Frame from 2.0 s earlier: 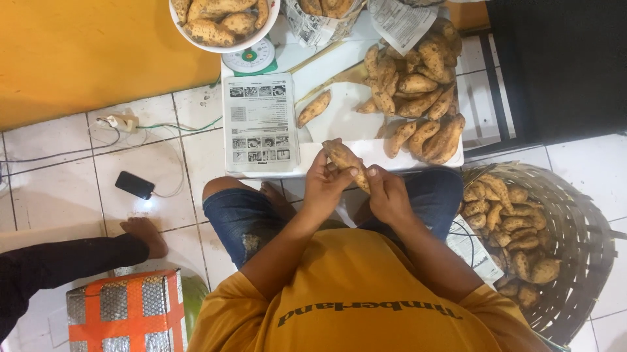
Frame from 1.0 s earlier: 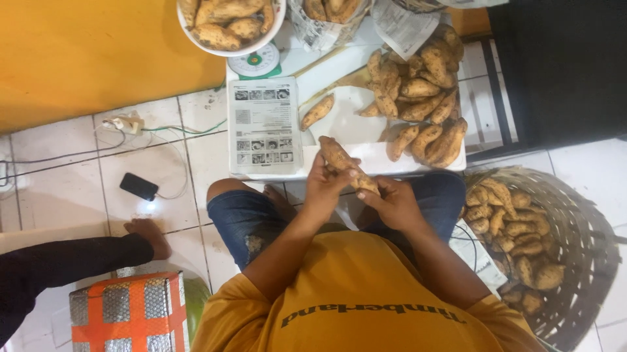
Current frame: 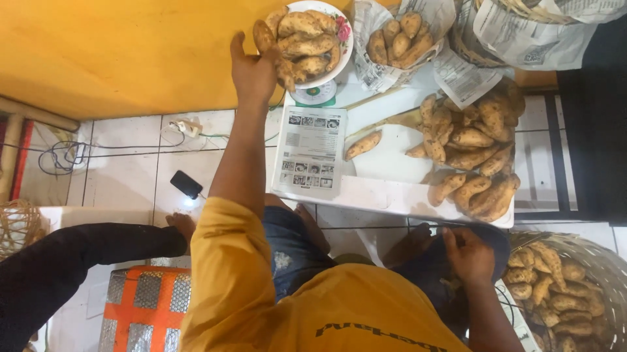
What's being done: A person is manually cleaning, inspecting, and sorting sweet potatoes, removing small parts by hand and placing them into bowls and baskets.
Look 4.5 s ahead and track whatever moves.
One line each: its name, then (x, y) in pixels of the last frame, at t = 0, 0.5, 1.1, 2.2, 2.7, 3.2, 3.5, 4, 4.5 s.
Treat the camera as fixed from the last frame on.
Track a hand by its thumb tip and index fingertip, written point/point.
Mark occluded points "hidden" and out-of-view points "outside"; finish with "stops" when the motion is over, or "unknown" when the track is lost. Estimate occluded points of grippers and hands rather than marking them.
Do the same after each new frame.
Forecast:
small pale sweet potato: (363, 145) (363, 145) (363, 145) (395, 224) (399, 238) (389, 239) (385, 238) (382, 230) (390, 227)
left hand: (271, 52)/(240, 34) (283, 36)/(255, 15) (318, 81)/(306, 68) (391, 238)/(390, 219) (395, 253)/(400, 233) (385, 233)/(403, 221) (382, 228)/(398, 218) (375, 214)/(389, 221) (378, 218)/(388, 240)
right hand: (447, 232)/(454, 236) (443, 230)/(448, 232) (439, 232)/(447, 238) (410, 231)/(431, 204) (419, 201)/(408, 213) (412, 201)/(394, 212) (396, 223)/(389, 200) (383, 236)/(386, 206) (389, 223)/(390, 207)

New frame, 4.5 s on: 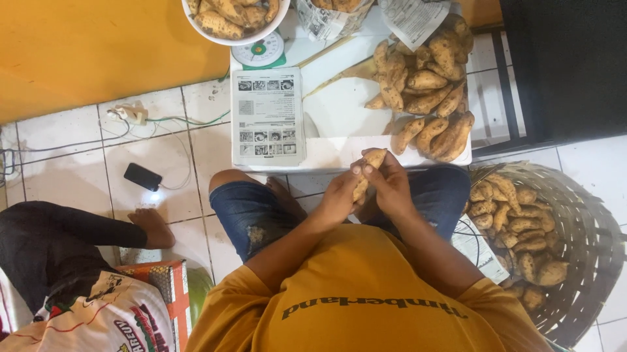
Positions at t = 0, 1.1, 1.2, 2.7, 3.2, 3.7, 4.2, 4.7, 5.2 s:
small pale sweet potato: (366, 173) (359, 174) (359, 174) (365, 172) (365, 171) (365, 170) (373, 170) (358, 150) (349, 153)
left hand: (354, 165)/(367, 187) (348, 168)/(359, 187) (348, 168)/(363, 189) (360, 183)/(368, 167) (359, 185)/(365, 167) (360, 184)/(366, 166) (368, 188)/(371, 175) (365, 181)/(357, 172) (358, 152)/(354, 146)
right hand: (365, 167)/(365, 152) (369, 165)/(363, 150) (369, 163)/(363, 148) (376, 154)/(372, 137) (371, 168)/(368, 138) (372, 168)/(368, 137) (386, 147)/(376, 141) (361, 160)/(359, 142) (361, 172)/(360, 149)

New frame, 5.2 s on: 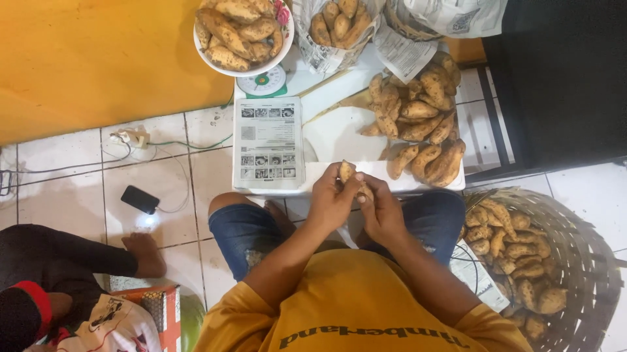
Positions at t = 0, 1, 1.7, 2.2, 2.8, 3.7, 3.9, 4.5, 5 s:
small pale sweet potato: (350, 178) (354, 182) (355, 176) (357, 175) (361, 167) (362, 175) (365, 176) (365, 178) (370, 170)
left hand: (358, 177)/(354, 171) (360, 174)/(362, 167) (357, 171)/(359, 157) (361, 173)/(360, 157) (368, 182)/(365, 165) (372, 189)/(360, 183) (370, 196)/(358, 184) (367, 202)/(369, 190) (369, 197)/(360, 189)
right hand: (361, 197)/(360, 175) (371, 192)/(356, 199) (367, 187)/(357, 203) (374, 191)/(353, 204) (371, 192)/(362, 217) (361, 183)/(365, 161) (365, 180)/(369, 162) (380, 162)/(367, 150) (373, 177)/(376, 154)

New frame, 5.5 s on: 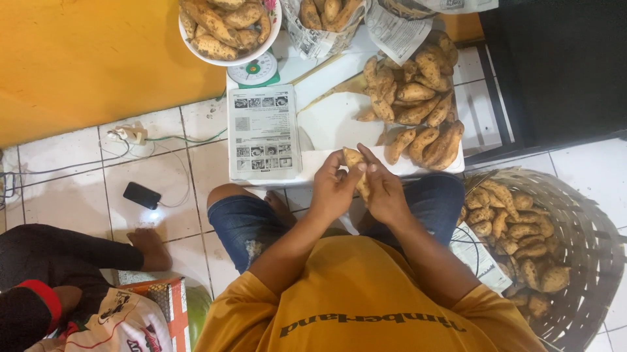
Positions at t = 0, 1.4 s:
left hand: (360, 167)/(355, 159) (359, 163)/(346, 139)
right hand: (373, 165)/(359, 147) (355, 186)/(367, 175)

